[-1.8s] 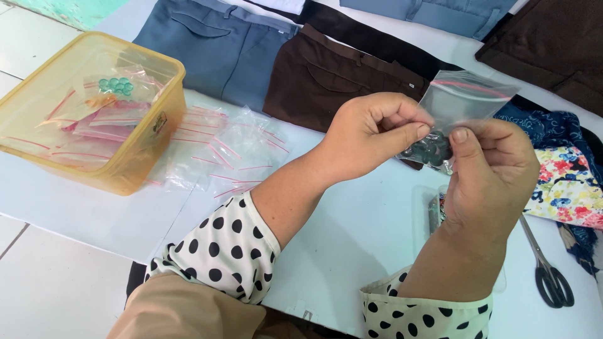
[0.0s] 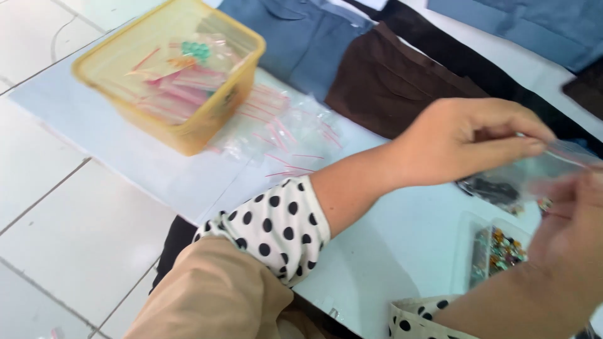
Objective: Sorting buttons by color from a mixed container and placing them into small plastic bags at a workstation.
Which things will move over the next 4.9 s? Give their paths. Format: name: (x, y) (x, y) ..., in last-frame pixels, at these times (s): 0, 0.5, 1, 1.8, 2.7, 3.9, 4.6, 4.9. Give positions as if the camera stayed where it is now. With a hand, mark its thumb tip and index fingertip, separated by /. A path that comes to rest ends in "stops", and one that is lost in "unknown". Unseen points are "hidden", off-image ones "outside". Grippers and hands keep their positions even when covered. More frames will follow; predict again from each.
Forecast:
small zip bag of dark buttons: (528, 174) (435, 199) (362, 219) (149, 101) hidden hidden hidden hidden

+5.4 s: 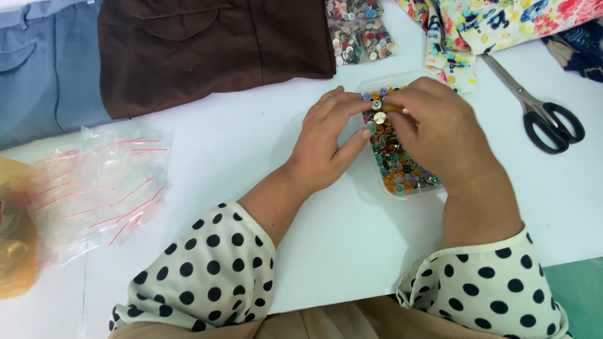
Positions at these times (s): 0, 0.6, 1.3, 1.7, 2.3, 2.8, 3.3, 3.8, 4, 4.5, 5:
orange button: hidden hidden hidden hidden hidden hidden hidden (274, 175) (268, 191) hidden hidden
left hand: (364, 134)/(369, 109) (281, 209)/(283, 182) (281, 215)/(285, 184) (279, 210)/(283, 182) (374, 132)/(381, 117) (390, 114)/(388, 110) (387, 112)/(388, 110) (275, 174)/(275, 172) (268, 192)/(268, 188) (269, 197)/(272, 186) (327, 160)/(329, 154)
right hand: (394, 116)/(386, 106) (282, 199)/(281, 198) (406, 104)/(395, 93) (395, 117)/(383, 102) (396, 114)/(387, 103) (408, 107)/(402, 106) (413, 100)/(400, 93) (331, 160)/(309, 156) (291, 193)/(261, 184) (297, 187)/(279, 177) (394, 134)/(387, 125)

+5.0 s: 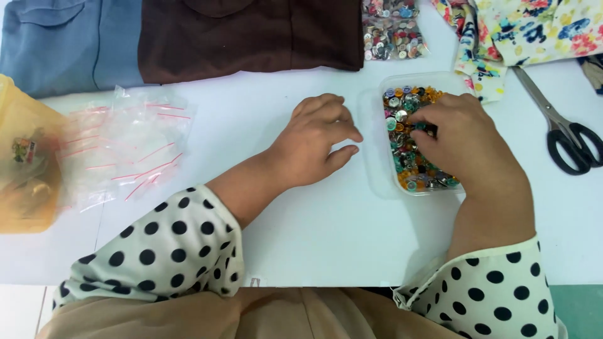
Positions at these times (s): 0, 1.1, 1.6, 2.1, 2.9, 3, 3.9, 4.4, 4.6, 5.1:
orange button: hidden (328, 144) (287, 165) (287, 168) (287, 168) (287, 168) (287, 168) (287, 168) (285, 169) (278, 172)
orange button: hidden (387, 120) (321, 188) stops
orange button: hidden hidden hidden hidden hidden hidden (290, 160) (287, 187) (291, 190) (291, 190)
orange button: hidden hidden hidden hidden hidden hidden (367, 144) (322, 179) (321, 181) (327, 183)
left hand: (353, 145)/(356, 139) (323, 149)/(328, 145) (281, 166)/(285, 166) (288, 155)/(291, 144) (391, 131)/(395, 127) (393, 133)/(397, 123) (284, 165)/(288, 159) (277, 188)/(282, 183) (277, 192)/(285, 178) (278, 197)/(285, 170)
right hand: (423, 128)/(417, 118) (390, 126)/(389, 120) (315, 183)/(317, 182) (420, 136)/(413, 128) (417, 150)/(408, 147) (416, 148)/(409, 144) (369, 152)/(367, 140) (313, 177)/(314, 175) (314, 179)/(311, 175) (330, 173)/(310, 170)

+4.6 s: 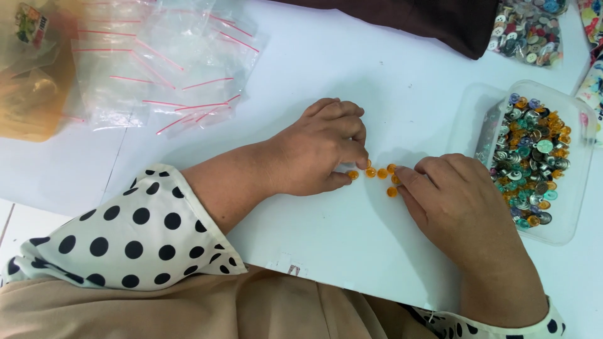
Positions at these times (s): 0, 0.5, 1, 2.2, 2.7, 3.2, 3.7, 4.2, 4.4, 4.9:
orange button: (363, 154) (359, 157) (358, 167) stops
left hand: (346, 178)/(364, 166) (346, 184)/(364, 155) (343, 184)/(356, 158) (352, 197)/(371, 168) (337, 196)/(367, 150) (394, 173)/(415, 153) (495, 183)/(496, 195) (499, 186)/(497, 198) (505, 183)/(505, 192) (383, 178)/(393, 177)
right hand: (403, 180)/(402, 174) (423, 179)/(400, 167) (427, 178)/(403, 167) (435, 180)/(409, 171) (529, 159)/(513, 144) (576, 179)/(570, 165) (560, 195)/(548, 187) (581, 202)/(557, 193) (570, 198)/(546, 192) (578, 169)/(570, 176)

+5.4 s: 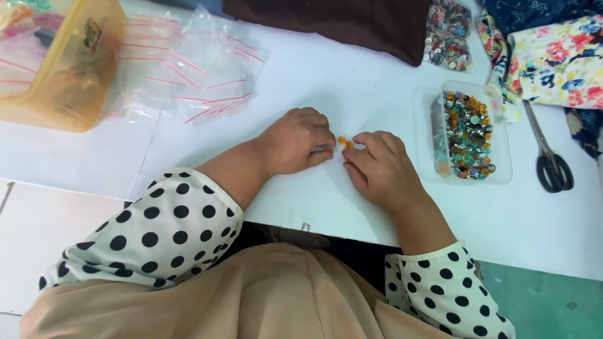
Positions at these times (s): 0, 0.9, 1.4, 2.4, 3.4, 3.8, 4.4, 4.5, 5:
orange button: (355, 145) (333, 153) (340, 148) stops
left hand: (330, 153)/(331, 146) (326, 153)/(329, 140) (325, 145)/(329, 131) (316, 128)/(318, 113) (318, 135)/(325, 119) (318, 135)/(324, 120) (317, 136)/(321, 122) stops
right hand: (349, 161)/(349, 155) (479, 142)/(459, 133) (490, 112)/(474, 103) (498, 109)/(475, 102) (459, 123)/(444, 104) (486, 137)/(459, 139) (515, 158)/(488, 156) (496, 169)/(470, 167) (517, 141)/(493, 134)

